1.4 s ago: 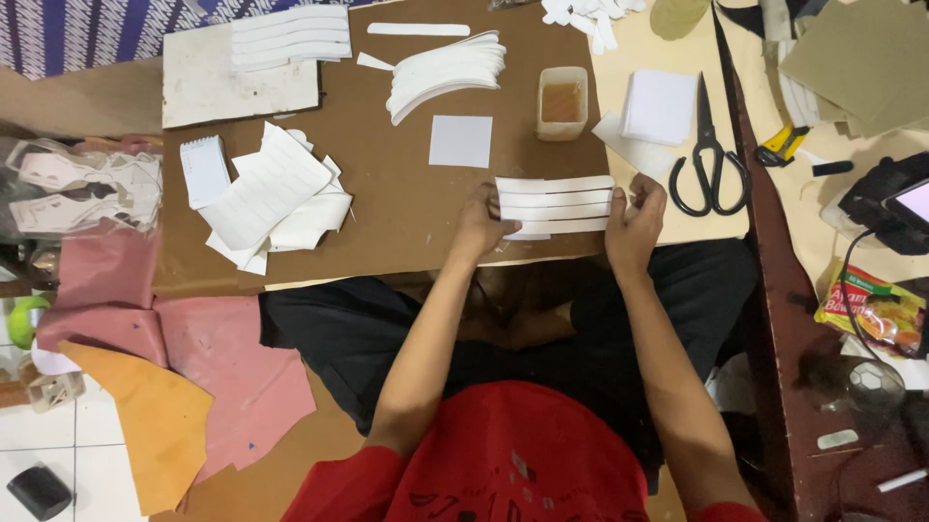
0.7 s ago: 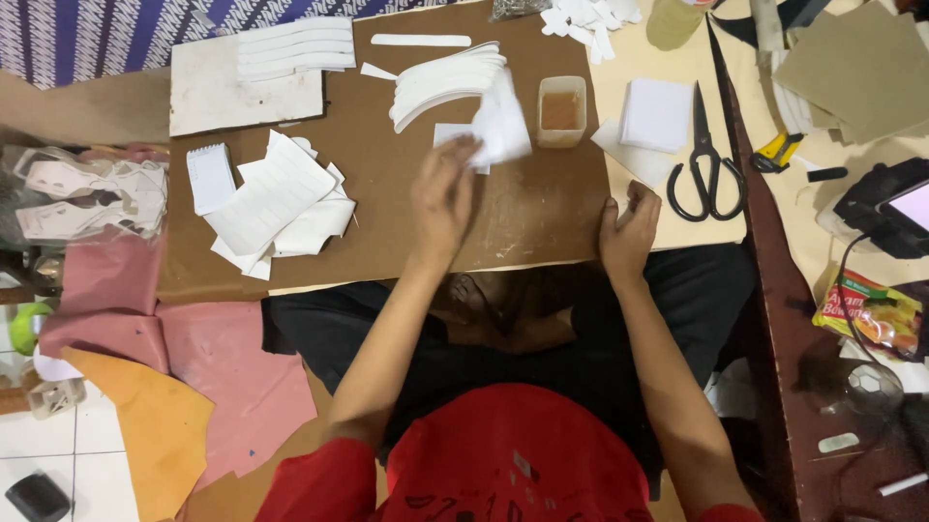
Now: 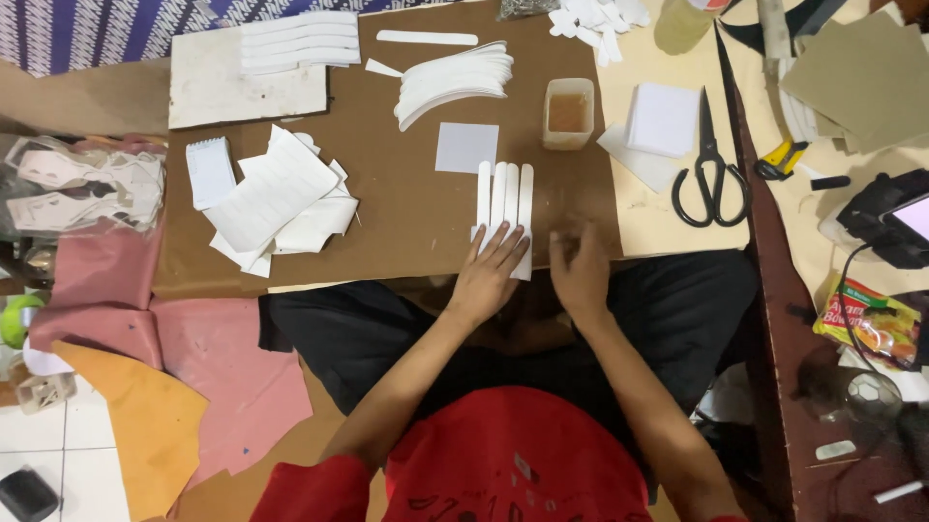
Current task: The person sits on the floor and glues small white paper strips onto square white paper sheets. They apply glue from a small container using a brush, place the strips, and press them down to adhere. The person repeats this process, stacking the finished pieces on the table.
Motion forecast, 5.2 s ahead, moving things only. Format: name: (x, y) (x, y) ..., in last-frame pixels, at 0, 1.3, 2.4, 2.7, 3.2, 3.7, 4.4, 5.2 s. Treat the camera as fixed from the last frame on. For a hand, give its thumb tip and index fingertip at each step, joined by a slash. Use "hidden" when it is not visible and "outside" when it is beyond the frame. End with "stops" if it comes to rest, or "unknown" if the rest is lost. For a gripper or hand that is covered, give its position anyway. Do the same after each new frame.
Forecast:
four white strips glued to a paper square: (504, 212) (510, 212) (503, 187) (503, 187) (471, 183) (476, 192) stops
white square paper sheet: (466, 146) (448, 136) (480, 228) (460, 187) (467, 221) (433, 197) (556, 208) (565, 209)
left hand: (516, 278)/(529, 239) (434, 139)/(421, 141) (456, 230)/(461, 227) (439, 189)/(440, 197) (449, 225)/(449, 226) (418, 210)/(419, 211) (511, 231)/(476, 200) (471, 225)/(442, 214)
right hand: (551, 236)/(568, 227) (534, 237)/(561, 218) (508, 239)/(532, 193) (503, 206)/(534, 131) (499, 225)/(511, 182) (498, 216)/(518, 205) (558, 212)/(605, 183) (564, 209)/(606, 184)

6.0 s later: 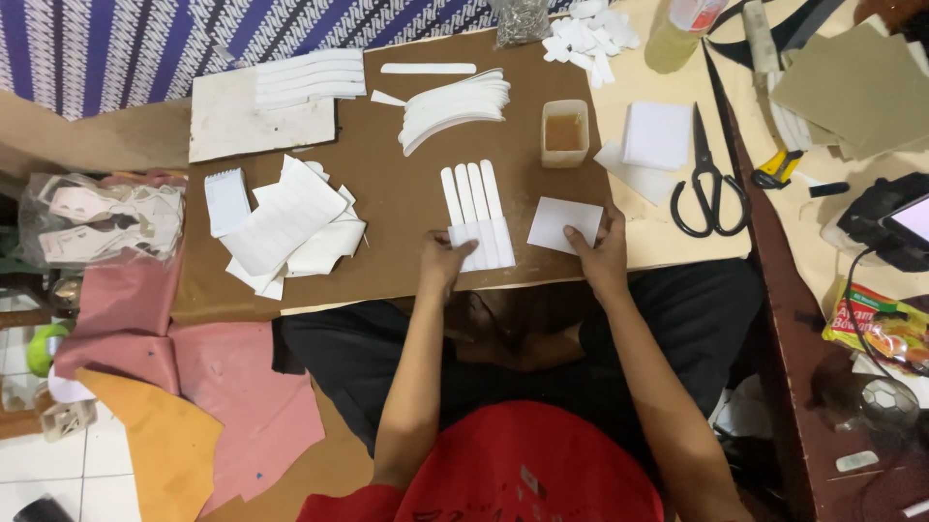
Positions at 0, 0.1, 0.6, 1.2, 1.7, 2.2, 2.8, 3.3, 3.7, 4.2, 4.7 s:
four white strips glued to a paper square: (476, 218) (475, 216) (452, 188) (422, 227) (420, 218) stops
white square paper sheet: (565, 226) (564, 227) (564, 228) (538, 229) (515, 233) (513, 250) (510, 228) stops
left hand: (475, 240)/(451, 238) (478, 240)/(451, 236) (445, 190)/(438, 189) (420, 250)/(378, 240) (500, 241)/(494, 237) (501, 252)/(499, 252) (513, 235)/(507, 258) (523, 244)/(519, 206) (521, 241)/(516, 210) stops
right hand: (568, 228)/(605, 204) (568, 230)/(606, 205) (567, 231)/(605, 204) (541, 237)/(574, 195) (554, 220)/(552, 193) (525, 142)/(561, 130) (563, 145)/(570, 147) (570, 147)/(579, 148) (536, 218)/(526, 209) (542, 228)/(528, 208) (544, 221)/(530, 204)

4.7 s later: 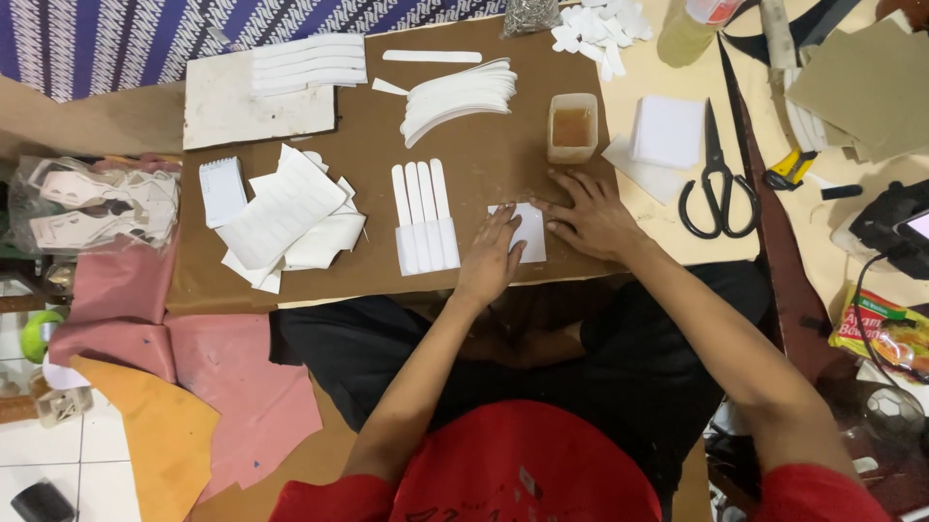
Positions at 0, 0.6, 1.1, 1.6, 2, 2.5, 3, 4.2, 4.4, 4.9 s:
left hand: (523, 242)/(518, 218) (520, 242)/(515, 211) (502, 249)/(514, 209) (502, 245)/(515, 209) (502, 243)/(513, 210) (502, 244)/(513, 213) (502, 244)/(513, 215) (506, 243)/(515, 210) (514, 256)/(515, 214) (510, 246)/(516, 214)
right hand: (549, 224)/(535, 205) (551, 234)/(531, 218) (554, 274)/(536, 254) (553, 286)/(534, 256) (542, 235)/(527, 206) (542, 234)/(529, 204) (545, 234)/(548, 211) (552, 272)/(534, 250) (548, 236)/(533, 212) (543, 236)/(527, 207)

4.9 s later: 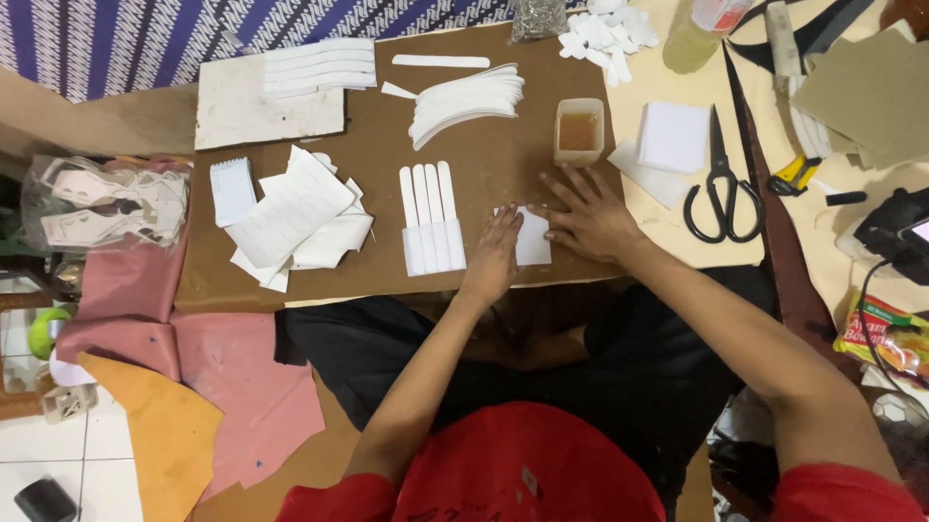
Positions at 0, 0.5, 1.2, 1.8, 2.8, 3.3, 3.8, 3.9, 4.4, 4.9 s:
left hand: (513, 246)/(520, 214) (510, 237)/(519, 210) (509, 237)/(518, 210) (508, 237)/(518, 210) (503, 237)/(506, 208) (495, 234)/(506, 208) (484, 250)/(489, 238) stops
right hand: (546, 236)/(530, 207) (544, 272)/(534, 250) (551, 228)/(536, 209) (560, 279)/(544, 260) (560, 144)/(579, 126) (568, 148)/(582, 138) (586, 164)/(595, 148) (586, 165)/(597, 159) (503, 257)/(528, 217) (494, 251)/(516, 218)

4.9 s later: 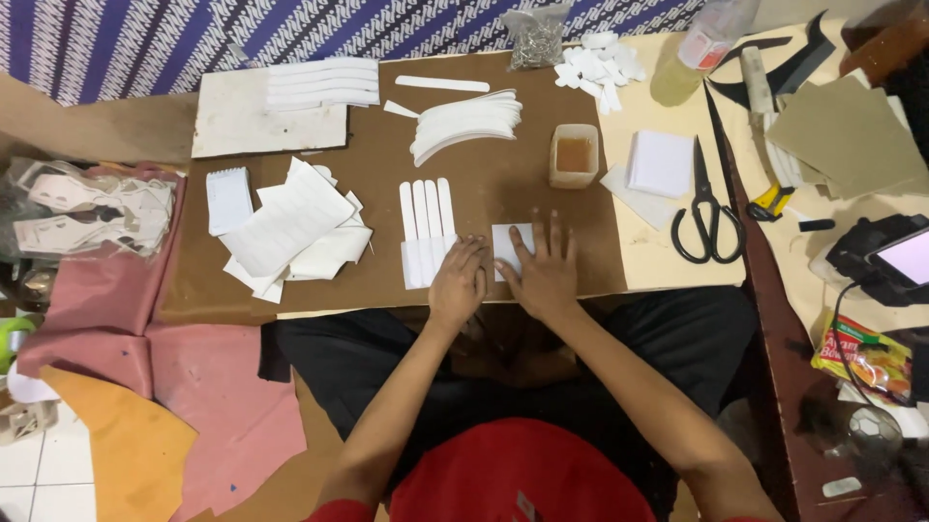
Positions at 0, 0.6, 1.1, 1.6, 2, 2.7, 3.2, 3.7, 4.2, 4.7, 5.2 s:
right hand: (494, 263)/(514, 231) (491, 263)/(495, 228) (488, 262)/(495, 228) (518, 265)/(518, 235) (500, 287)/(500, 246) (507, 276)/(497, 238) (517, 277)/(523, 240) (562, 170)/(577, 145) (570, 185)/(580, 177) (509, 296)/(515, 254) (499, 300)/(517, 258)

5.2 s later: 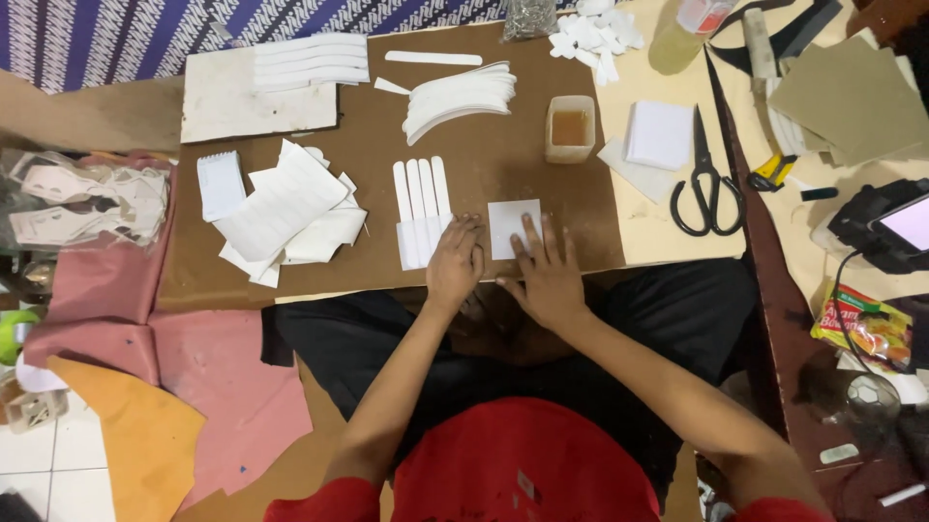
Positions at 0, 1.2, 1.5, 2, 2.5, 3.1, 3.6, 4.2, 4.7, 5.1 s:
right hand: (496, 281)/(515, 238) (494, 277)/(501, 236) (498, 277)/(508, 239) (488, 288)/(491, 250) (512, 280)/(518, 243) (493, 288)/(505, 252) (487, 236)/(496, 203) (530, 272)/(532, 238) (544, 253)/(540, 222) (577, 247)/(578, 221)

